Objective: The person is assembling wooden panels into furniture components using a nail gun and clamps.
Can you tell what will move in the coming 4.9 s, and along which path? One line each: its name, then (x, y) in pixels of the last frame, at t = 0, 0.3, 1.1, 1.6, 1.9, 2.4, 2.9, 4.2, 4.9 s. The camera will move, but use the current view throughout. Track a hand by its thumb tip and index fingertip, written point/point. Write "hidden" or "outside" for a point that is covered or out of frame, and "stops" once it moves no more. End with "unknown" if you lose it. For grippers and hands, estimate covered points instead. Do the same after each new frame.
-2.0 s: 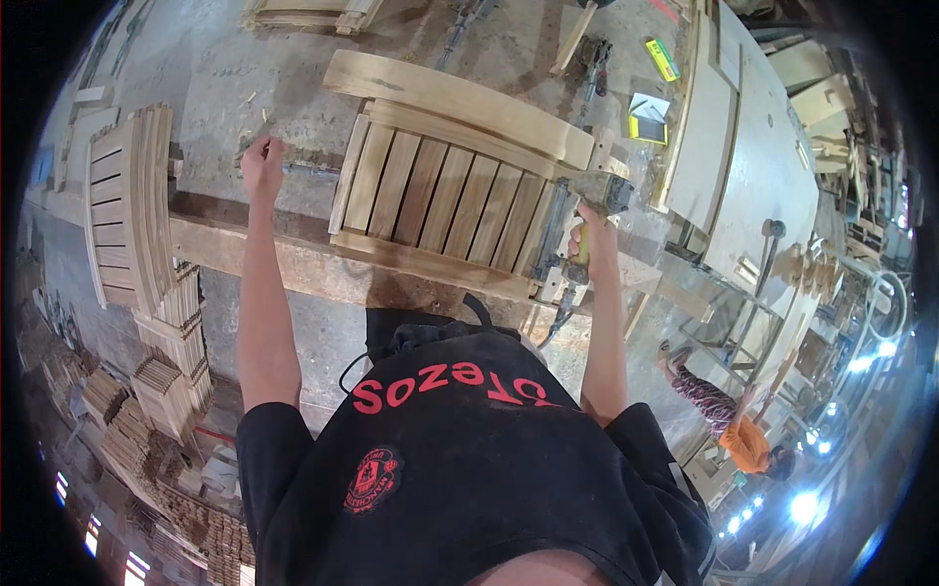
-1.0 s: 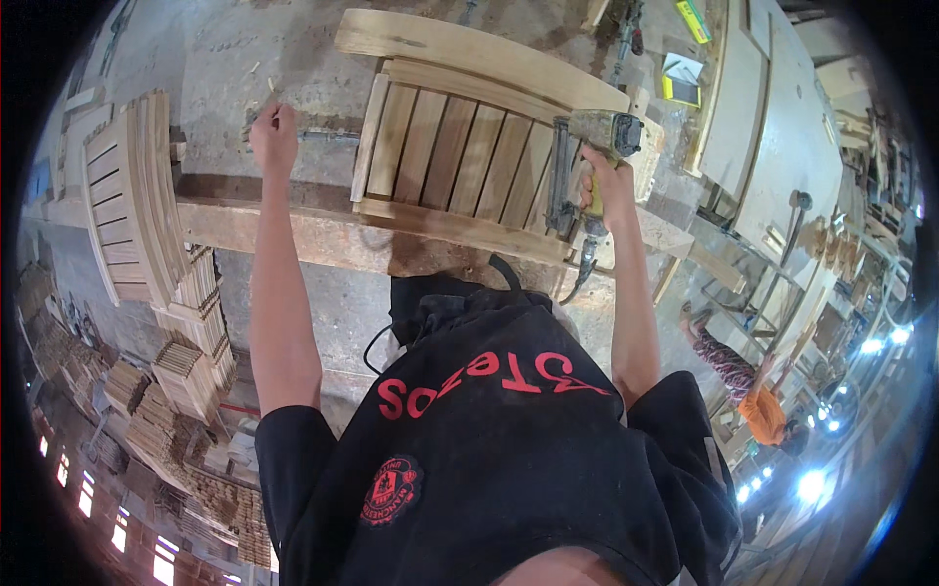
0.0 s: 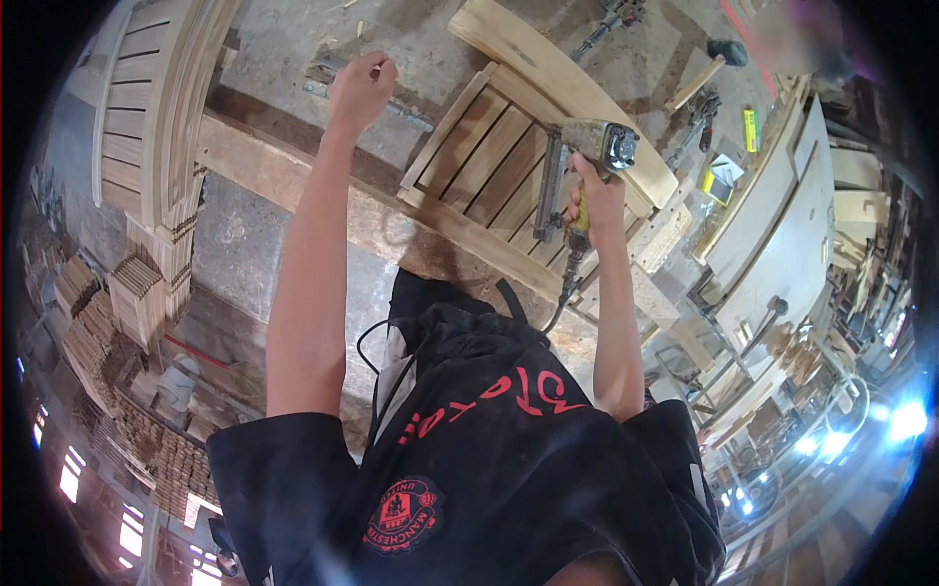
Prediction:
pneumatic nail gun: (584, 173) (582, 165) (497, 205) (455, 241) (491, 268) (489, 269) (544, 304) (600, 323) (638, 331)
toggle clamp with red handle: (352, 88) (349, 84) (340, 82) (352, 93) (338, 96) (360, 99) (378, 93) (367, 81) (344, 47)
curved wooden press block: (569, 91) (569, 91) (569, 91) (569, 91) (569, 91) (569, 91) (569, 91) (569, 91) (570, 115)
left hand: (391, 64)/(389, 67) (393, 63)/(394, 65) (405, 63)/(405, 68) (405, 62)/(404, 73) (397, 65)/(389, 79) (391, 60)/(388, 69) (372, 55)/(381, 61) (356, 52)/(347, 61) (574, 32)/(568, 48)
right hand: (576, 158)/(576, 170) (571, 151)/(573, 165) (490, 237)/(498, 220) (466, 272)/(473, 231) (496, 297)/(507, 259) (499, 303)/(517, 268) (544, 333)/(563, 302) (592, 337)/(592, 332) (684, 166)/(664, 159)

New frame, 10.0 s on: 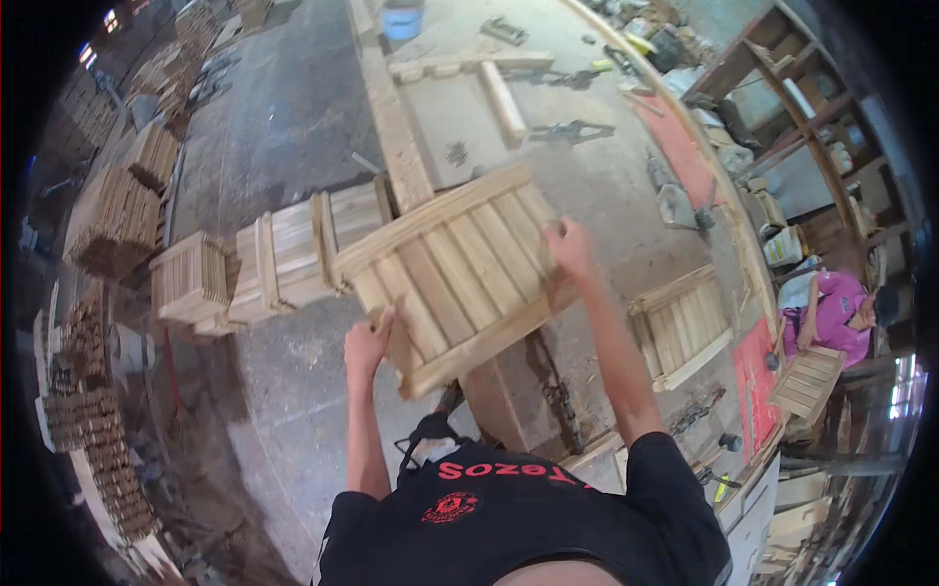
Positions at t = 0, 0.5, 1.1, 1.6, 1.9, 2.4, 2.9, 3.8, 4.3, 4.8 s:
slatted wooden panel: (458, 278) (461, 281) (453, 273) (476, 269) stops
slatted wooden panel: (682, 325) (682, 325) (682, 325) (682, 325) (682, 325) (690, 341) (615, 466) (599, 500) (588, 507) (599, 502)
left hand: (392, 316)/(372, 328) (424, 394)/(388, 352) (418, 393)/(399, 368) (475, 308)/(469, 291) (597, 341)/(600, 338) (628, 370)/(623, 383) (565, 437)/(554, 432) (620, 412)/(614, 395) (585, 438)/(581, 418) (567, 455)/(569, 443)
right hand: (545, 229)/(561, 221) (582, 299)/(576, 264) (572, 295)/(568, 266) (615, 362)/(636, 348) (649, 387)/(660, 396) (686, 380)/(678, 380) (580, 537)/(589, 524) (575, 537)/(578, 539) (564, 542)/(568, 543) (576, 540)/(579, 542)

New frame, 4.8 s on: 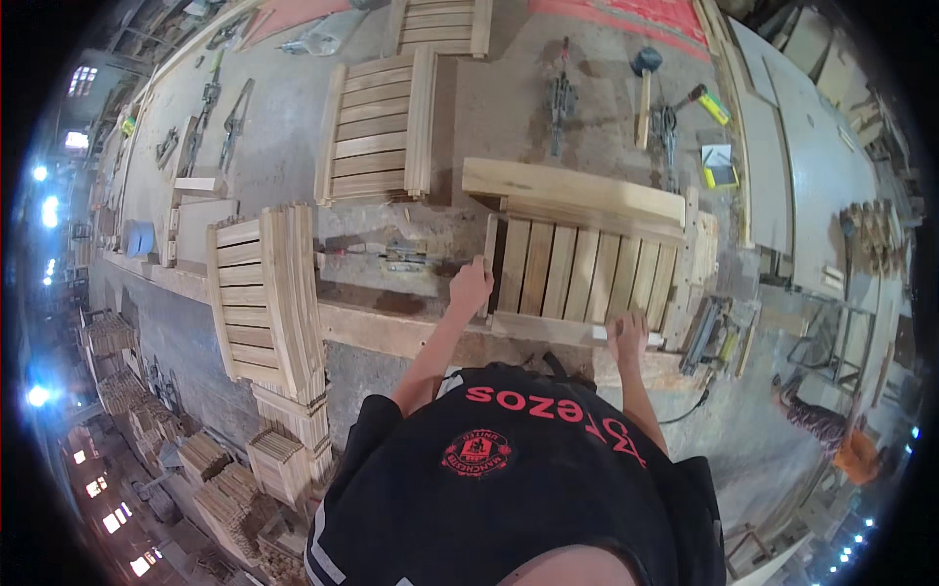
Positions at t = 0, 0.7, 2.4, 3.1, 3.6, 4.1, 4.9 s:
toggle clamp with red handle: (393, 256) (393, 256) (393, 256) (412, 279) (496, 286) (533, 266) hidden
left hand: (488, 276)/(478, 265) (493, 282)/(485, 273) (410, 258)/(405, 259) (330, 261)/(353, 259) (402, 260)/(394, 276) (426, 251)/(419, 260) (565, 34)/(533, 26)
right hand: (614, 323)/(620, 322) (616, 316)/(620, 316) (601, 227)/(610, 217) (577, 331)/(590, 319) (574, 330)/(583, 326) (572, 335)/(580, 331) (671, 116)/(672, 129)

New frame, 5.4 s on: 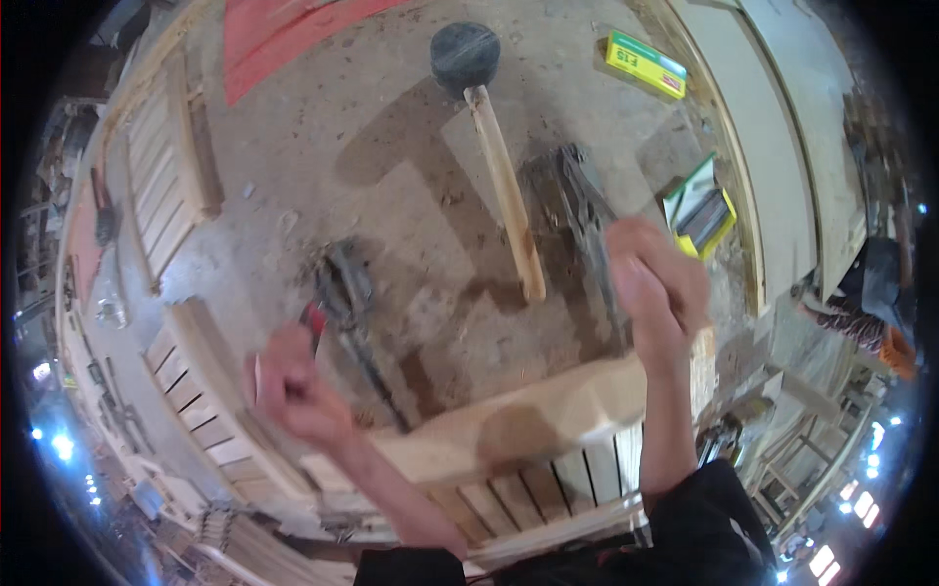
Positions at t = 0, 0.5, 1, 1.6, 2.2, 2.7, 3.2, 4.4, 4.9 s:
pneumatic nail gun: (722, 439) (722, 439) (722, 439) (722, 432) (714, 405) (674, 463) (654, 473) (454, 529) (503, 560)
toggle clamp with red handle: hidden hidden hidden (357, 529) (367, 512) (368, 512) (363, 516) (342, 540) (343, 535)
toggle clamp with red handle: (340, 308) (355, 304) (338, 303) (353, 331) stops
dark metal toggle clamp: (584, 212) (587, 206) (596, 189) (595, 221) stops
left hand: (269, 364)/(297, 380) (332, 386)/(356, 390) (308, 390)/(338, 405) (345, 516)/(346, 512) (341, 516)/(341, 510) (339, 521)/(339, 516) (339, 526)/(338, 518) (352, 536)/(355, 532) (355, 532)/(354, 523)
right hand: (616, 265)/(637, 288) (621, 306)/(637, 317) (621, 302)/(634, 318) (749, 413)/(771, 398) (736, 410)/(740, 396) (672, 460)/(673, 459) (649, 473)/(653, 474) (453, 533)/(468, 527) (528, 573)/(518, 551)

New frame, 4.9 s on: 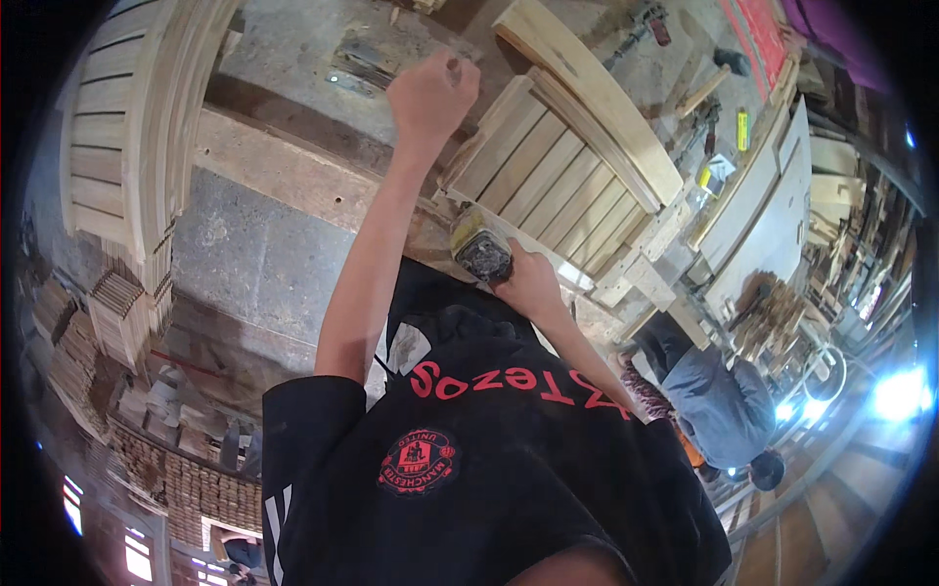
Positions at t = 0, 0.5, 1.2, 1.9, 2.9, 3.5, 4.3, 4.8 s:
pneumatic nail gun: (481, 246) (518, 267) (564, 294) (586, 309) (638, 291) (648, 272) stops
toggle clamp with red handle: (370, 73) (368, 74) (372, 64) (362, 72) (385, 60) (353, 63) stops
left hand: (468, 64)/(453, 63) (450, 58)/(436, 56) (408, 48)/(394, 48) (397, 49)/(385, 53) (490, 111)/(451, 105) (527, 90)/(501, 42) unknown
right hand: (494, 280)/(507, 244) (528, 300)/(540, 266) (561, 323)/(573, 298) (579, 329)/(590, 312) (642, 298)/(628, 297) (688, 210)/(680, 207) (837, 181)/(833, 169) (608, 140)/(648, 135)

